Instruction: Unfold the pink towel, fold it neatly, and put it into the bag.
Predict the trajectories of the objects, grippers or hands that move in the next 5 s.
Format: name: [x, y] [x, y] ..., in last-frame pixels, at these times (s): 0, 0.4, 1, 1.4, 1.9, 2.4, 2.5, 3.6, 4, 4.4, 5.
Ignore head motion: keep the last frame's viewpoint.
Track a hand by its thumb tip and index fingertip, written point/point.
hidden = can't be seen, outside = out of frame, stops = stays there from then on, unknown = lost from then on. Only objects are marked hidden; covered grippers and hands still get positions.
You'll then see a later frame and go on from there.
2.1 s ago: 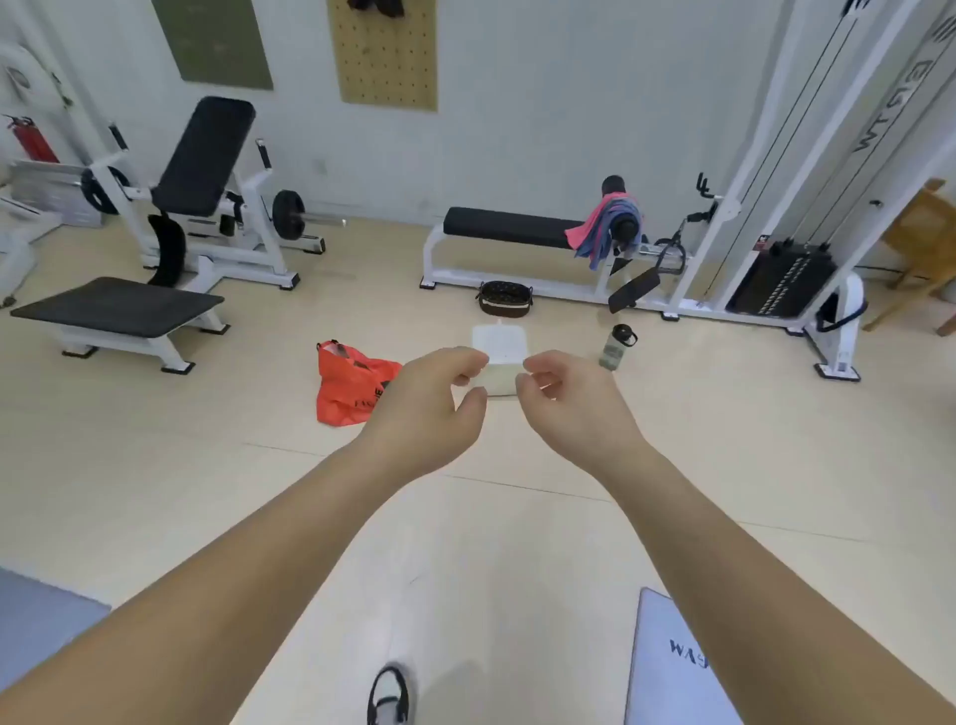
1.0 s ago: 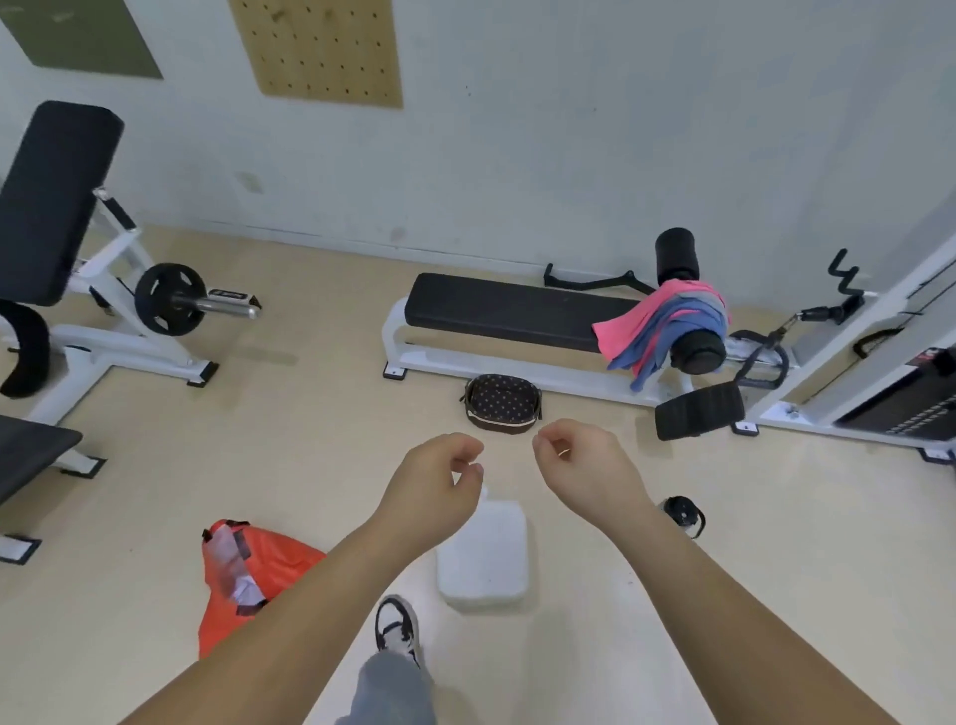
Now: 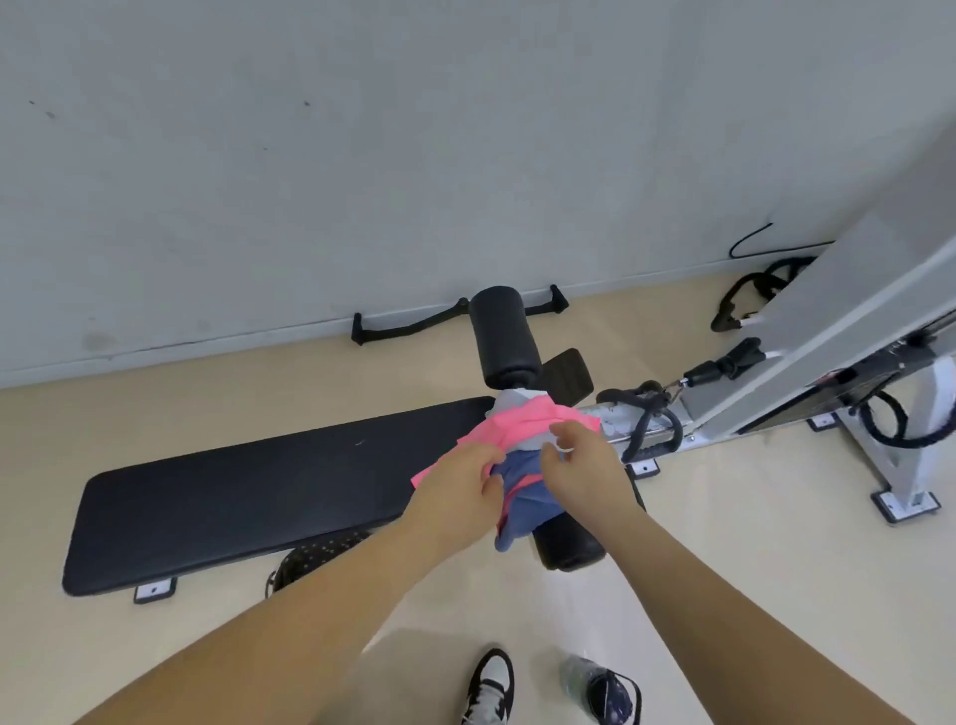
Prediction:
pink towel: [515, 428] [536, 433] [504, 399] [372, 463] [325, 492] [338, 465] [338, 460] [296, 488] [321, 482] [317, 471] [353, 444]
left hand: [485, 477]/[490, 484] [518, 426]/[514, 418] [500, 313]/[497, 306] [249, 377]/[246, 383] [210, 477]/[220, 455] [260, 534]/[274, 519] [240, 540]/[243, 537] [174, 535]/[176, 538] [222, 455]/[211, 461] [194, 463]/[191, 447] [149, 531]/[147, 536]
right hand: [545, 449]/[546, 428] [560, 422]/[557, 403] [509, 360]/[520, 362] [250, 403]/[292, 407] [242, 451]/[251, 453] [297, 459]/[324, 476] [308, 459]/[334, 481] [379, 461]/[364, 450] [397, 418]/[387, 411] [342, 440]/[331, 420] [235, 540]/[244, 503]

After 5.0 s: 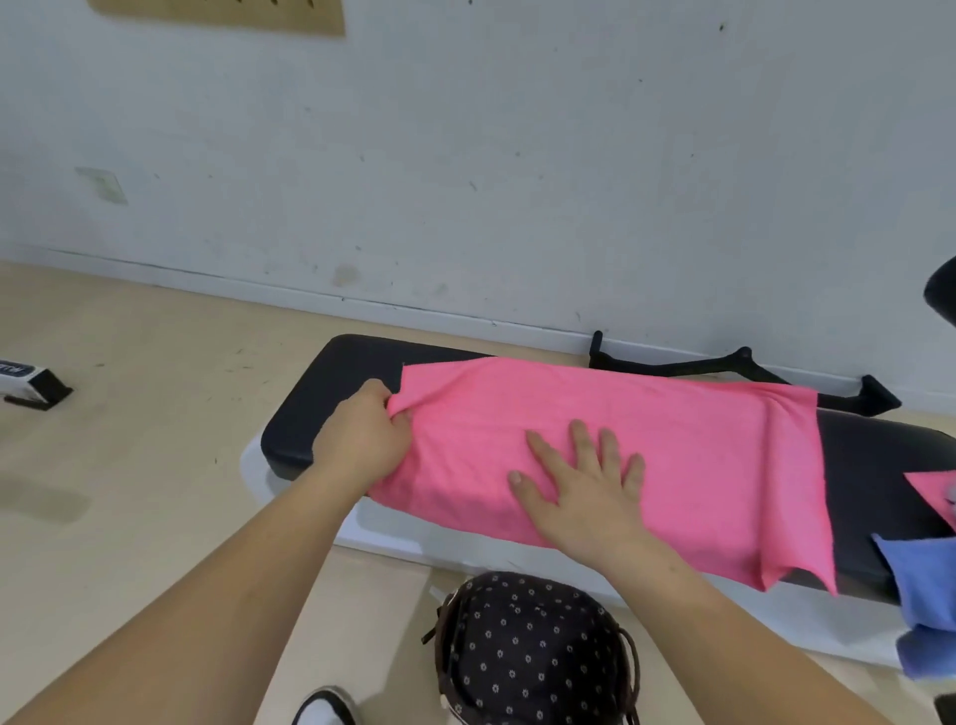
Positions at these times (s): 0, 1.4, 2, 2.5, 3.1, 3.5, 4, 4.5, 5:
pink towel: [620, 448] [606, 450] [556, 447] [572, 456] [569, 448] [559, 453] [591, 454] [696, 502] [543, 469]
left hand: [400, 405]/[392, 412] [422, 346]/[416, 317] [744, 500]/[742, 502] [789, 532]/[757, 488] [810, 475]/[799, 494] [843, 520]/[850, 538] [844, 531]/[837, 518] [739, 454]/[739, 461] [473, 454]/[464, 449]
right hand: [516, 470]/[532, 426] [518, 423]/[524, 395] [801, 495]/[841, 524] [846, 523]/[864, 515] [802, 498]/[792, 479] [810, 453]/[802, 461] [865, 432]/[866, 404] [720, 308]/[738, 296] [452, 347]/[480, 337]

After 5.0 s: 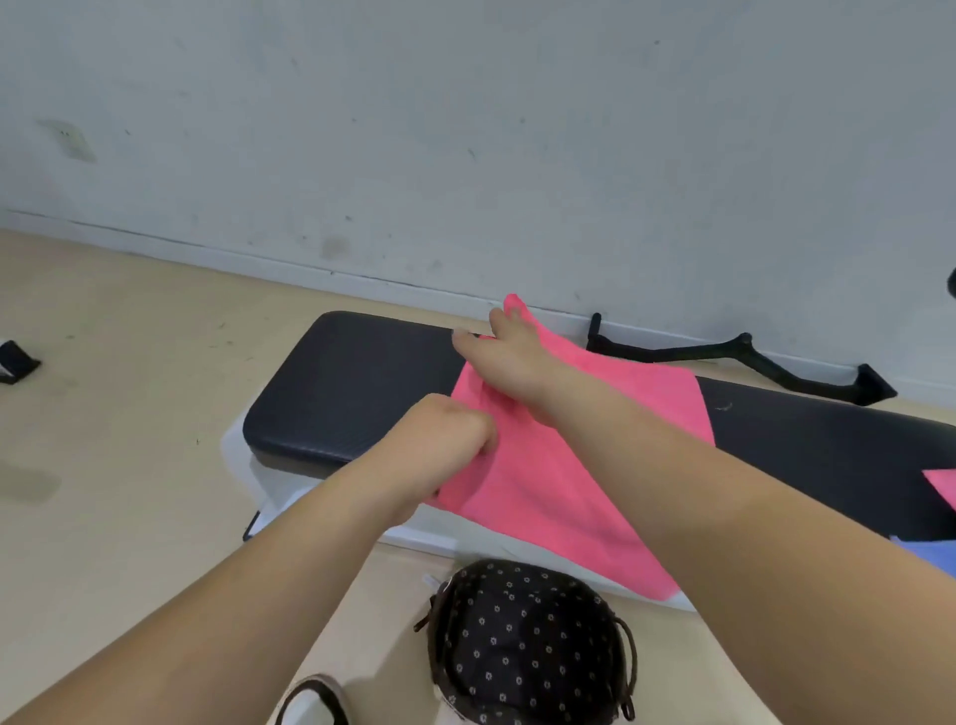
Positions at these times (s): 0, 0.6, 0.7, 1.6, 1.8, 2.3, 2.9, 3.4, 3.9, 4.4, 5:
pink towel: [553, 463] [552, 461] [552, 458] [687, 456] [738, 526] [582, 522] [581, 502] [578, 511] [622, 531] [606, 532] [600, 519]
left hand: [479, 448]/[470, 443] [481, 450]/[443, 448] [485, 448]/[456, 448] [584, 388]/[621, 383] [606, 395]/[645, 390] [532, 427]/[543, 426] [546, 403]/[534, 405] [514, 410]/[508, 409] [505, 426]/[514, 424] [501, 395]/[516, 400] [506, 405]/[486, 420]
right hand: [456, 329]/[483, 318] [494, 351]/[491, 329] [492, 353]/[480, 341] [843, 340]/[895, 334] outside [715, 491]/[725, 464] [708, 499]/[714, 474] [708, 511]/[764, 509] [768, 503]/[863, 525] [756, 505]/[755, 494] [774, 470]/[753, 469]

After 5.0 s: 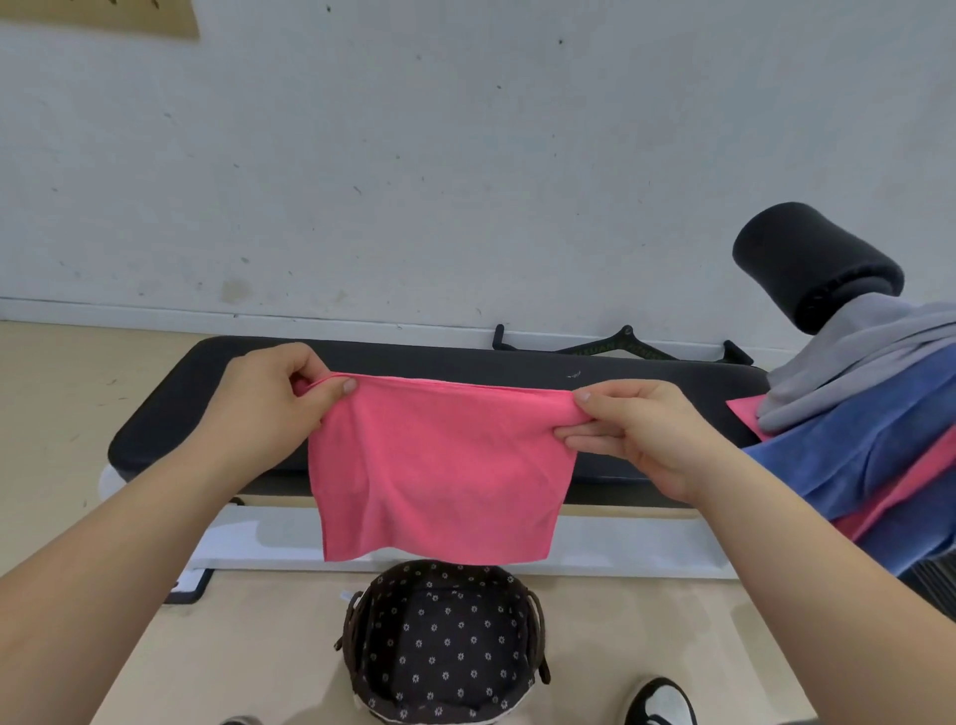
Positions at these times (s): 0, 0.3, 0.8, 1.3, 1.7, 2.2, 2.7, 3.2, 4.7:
pink towel: [444, 468] [441, 467] [431, 465] [429, 466] [423, 464] [470, 481] [487, 430] [482, 430] [481, 423]
left hand: [351, 382]/[332, 396] [343, 373]/[328, 388] [326, 365]/[312, 376] [322, 374]/[307, 387] [334, 376]/[318, 385] [349, 422]/[329, 413] [377, 338]/[378, 349] [402, 333]/[388, 317] [385, 508]/[408, 460]
right hand: [578, 403]/[566, 407] [590, 409]/[574, 408] [564, 441]/[566, 397] [573, 420]/[540, 409] [555, 416]/[554, 424] [608, 411]/[591, 391] [583, 340]/[588, 344] [564, 343]/[577, 319] [550, 484]/[557, 453]

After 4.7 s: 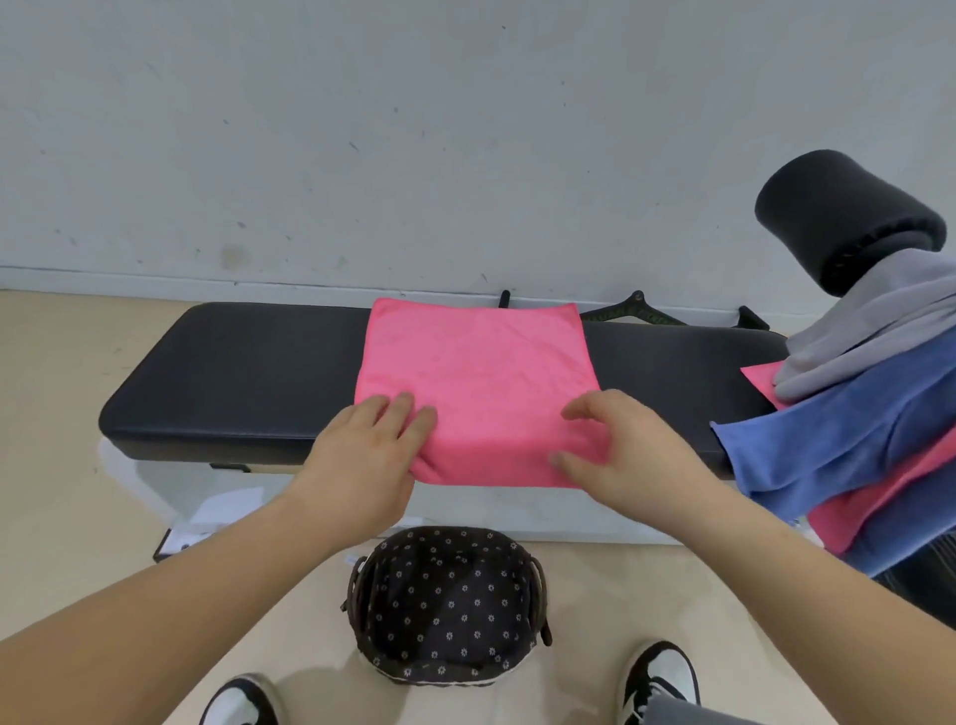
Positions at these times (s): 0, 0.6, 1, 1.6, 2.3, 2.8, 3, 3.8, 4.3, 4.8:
pink towel: [481, 392] [477, 382] [474, 386] [493, 412] [497, 402] [472, 387] [473, 396] [450, 372] [510, 374] [523, 387]
left hand: [382, 478]/[407, 429] [386, 430]/[411, 407] [349, 434]/[381, 417] [342, 393]/[363, 402] [395, 347]/[373, 361] [410, 336]/[390, 336] [410, 354]/[393, 374] [381, 312]/[382, 319] [563, 388]/[563, 391] [499, 369]/[476, 375]
right hand: [553, 454]/[560, 423] [530, 483]/[522, 432] [583, 457]/[541, 450] [612, 397]/[591, 388] [586, 348]/[585, 355] [499, 385]/[513, 342] [498, 404]/[511, 361] [462, 383]/[476, 356] [580, 340]/[566, 380] [560, 366]/[578, 367]

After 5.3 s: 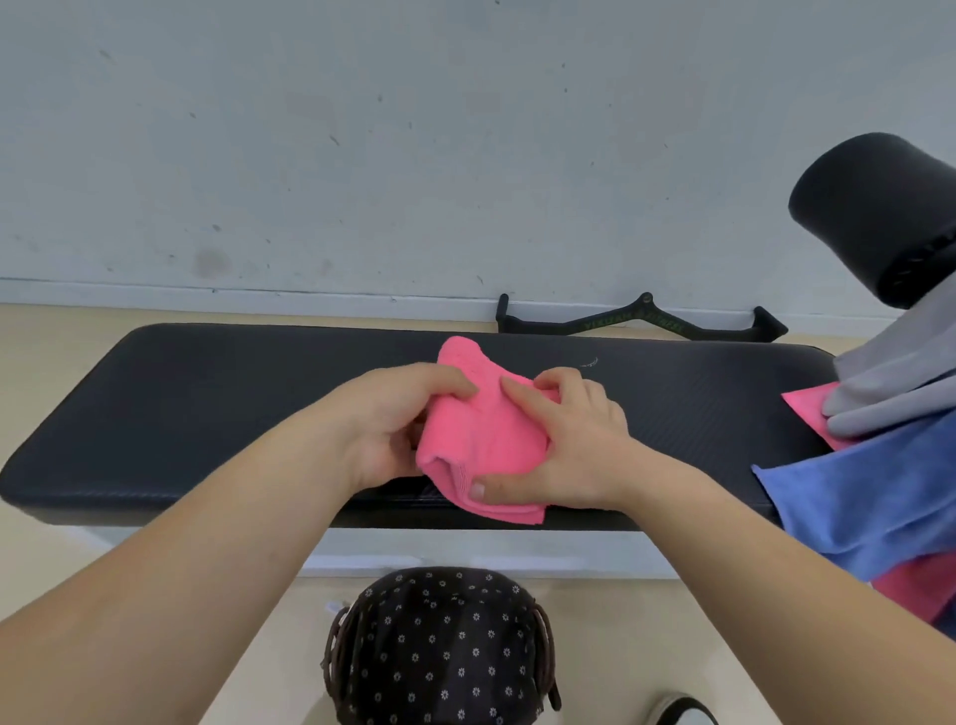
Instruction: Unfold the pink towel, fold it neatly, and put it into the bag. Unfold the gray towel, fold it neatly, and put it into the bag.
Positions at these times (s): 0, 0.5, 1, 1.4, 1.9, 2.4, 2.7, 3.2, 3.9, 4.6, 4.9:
pink towel: [485, 431] [533, 432] [530, 448] [505, 496] [496, 679] [408, 645] [392, 653] [388, 620] [388, 620] [388, 691] [388, 691]
left hand: [481, 403]/[474, 402] [539, 415]/[535, 413] [534, 415]/[514, 381] [528, 495]/[532, 461] outside/[514, 654] [427, 691]/[414, 648] [350, 636]/[364, 619] [390, 680]/[398, 648] [389, 693]/[399, 618] [469, 635]/[487, 629] [637, 569]/[659, 529]
right hand: [479, 485]/[502, 375] [506, 481]/[501, 403] [544, 415]/[574, 459] [533, 466]/[525, 466] [518, 627]/[499, 609] [422, 639]/[412, 640] [409, 647]/[406, 646] [401, 660]/[392, 657] [423, 653]/[413, 651] [481, 588]/[479, 600] [664, 503]/[660, 534]

